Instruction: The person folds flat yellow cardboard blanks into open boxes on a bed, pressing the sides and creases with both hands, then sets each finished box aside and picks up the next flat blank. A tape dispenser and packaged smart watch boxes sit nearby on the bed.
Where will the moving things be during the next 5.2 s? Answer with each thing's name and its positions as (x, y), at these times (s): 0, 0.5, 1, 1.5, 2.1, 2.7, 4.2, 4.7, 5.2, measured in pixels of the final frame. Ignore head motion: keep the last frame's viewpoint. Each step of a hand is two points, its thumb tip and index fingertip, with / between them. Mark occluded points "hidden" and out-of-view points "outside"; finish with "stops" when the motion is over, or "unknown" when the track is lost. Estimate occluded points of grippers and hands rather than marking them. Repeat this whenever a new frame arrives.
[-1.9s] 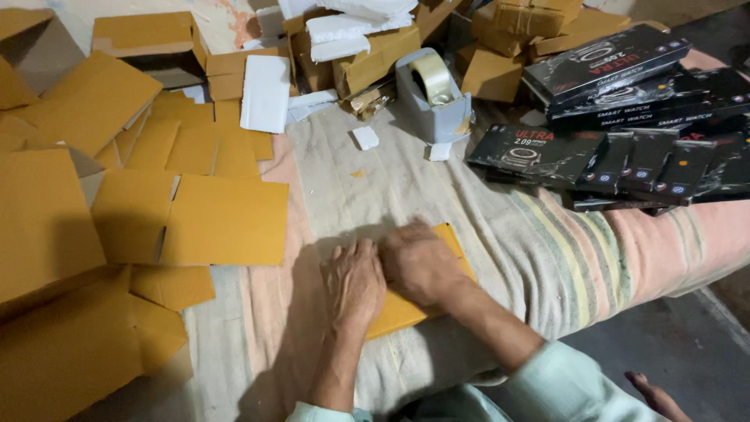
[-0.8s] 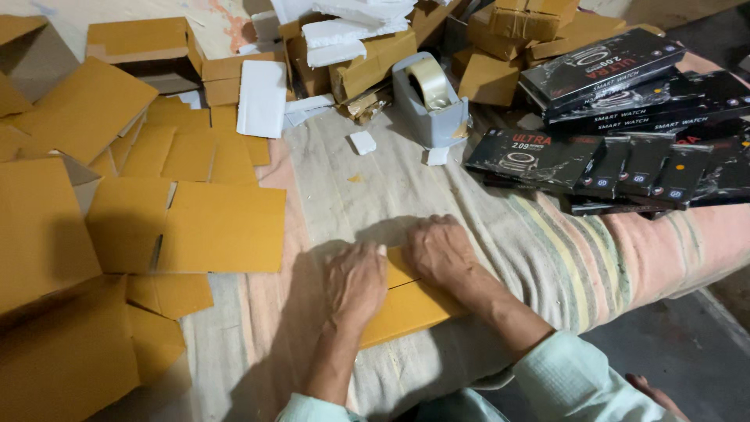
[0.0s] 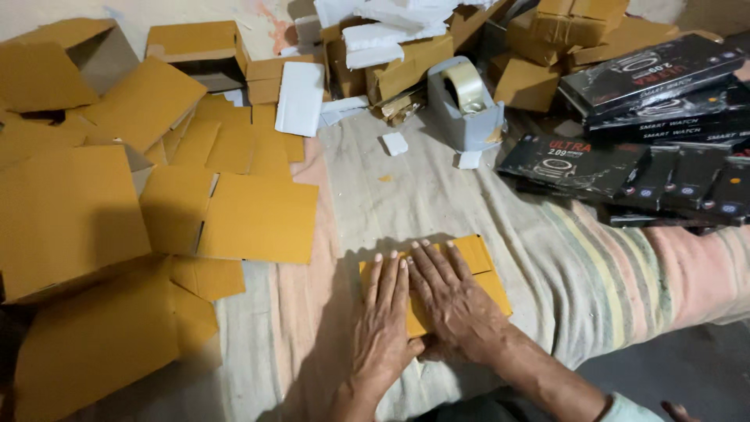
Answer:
left hand: (427, 341)/(403, 263) (424, 344)/(404, 269) (401, 342)/(378, 276) (401, 345)/(382, 280) (403, 317)/(382, 276) (381, 252)/(374, 260) (377, 252)/(375, 256) (395, 255)/(390, 255) (408, 283)/(393, 249)
right hand: (428, 355)/(411, 261) (444, 331)/(443, 252) (449, 332)/(449, 246) (463, 324)/(455, 244) (443, 309)/(461, 244) (442, 245)/(453, 238) (397, 274)/(401, 261) (441, 260)/(447, 247) (438, 278)/(455, 244)

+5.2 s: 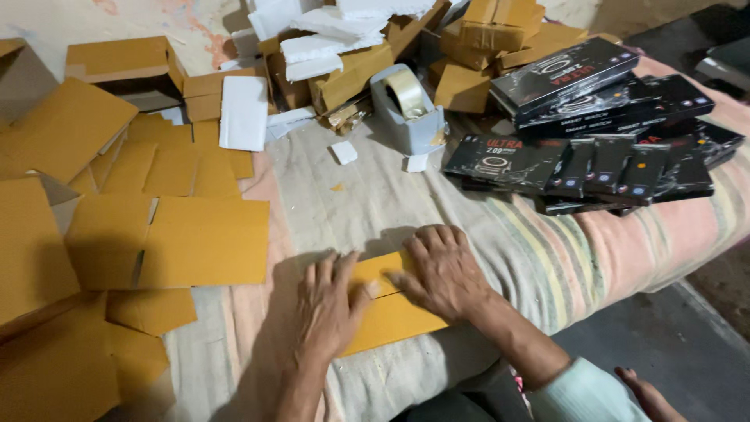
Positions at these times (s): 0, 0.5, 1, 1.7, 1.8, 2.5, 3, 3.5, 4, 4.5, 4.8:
yellow cardboard box: (393, 297) (391, 297) (387, 295) (385, 294) (389, 295) (394, 299) (396, 294) (397, 291) (401, 291) (419, 310) (316, 348)
left hand: (369, 288)/(352, 257) (376, 350)/(348, 283) (387, 344)/(358, 274) (365, 258)/(352, 265) (357, 261)/(347, 267) (386, 354)/(355, 293) (403, 346)/(362, 281) (373, 274)/(358, 250) (367, 269)/(345, 261) (355, 315)/(336, 281) (313, 323)/(330, 292)
right hand: (398, 280)/(411, 244) (411, 341)/(391, 253) (403, 341)/(387, 262) (381, 264)/(391, 251) (396, 253)/(407, 247) (419, 340)/(419, 258) (411, 329)/(415, 260) (406, 278)/(410, 240) (420, 263)/(426, 233) (463, 295)/(481, 253) (373, 300)/(362, 281)

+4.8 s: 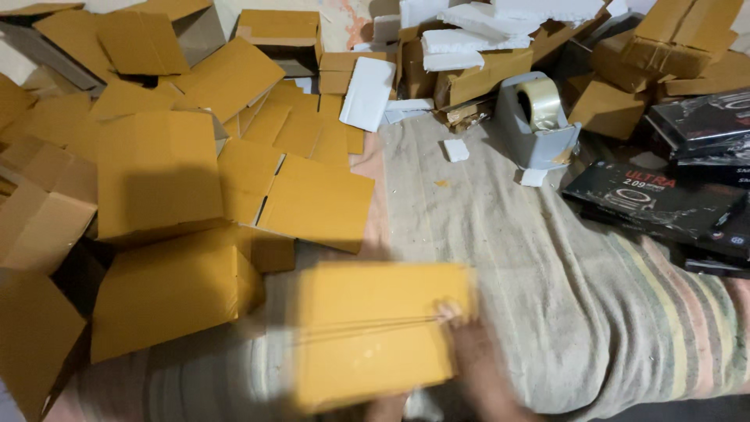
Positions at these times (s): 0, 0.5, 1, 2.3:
yellow cardboard box blank: (293, 193) (293, 193) (424, 210) (463, 277)
left hand: (382, 308)/(402, 283) (321, 250)/(314, 248) (427, 251)/(430, 256) (403, 386)/(325, 294)
right hand: (453, 304)/(442, 282) (460, 318)/(451, 306) (520, 303)/(524, 269) (596, 302)/(552, 251)

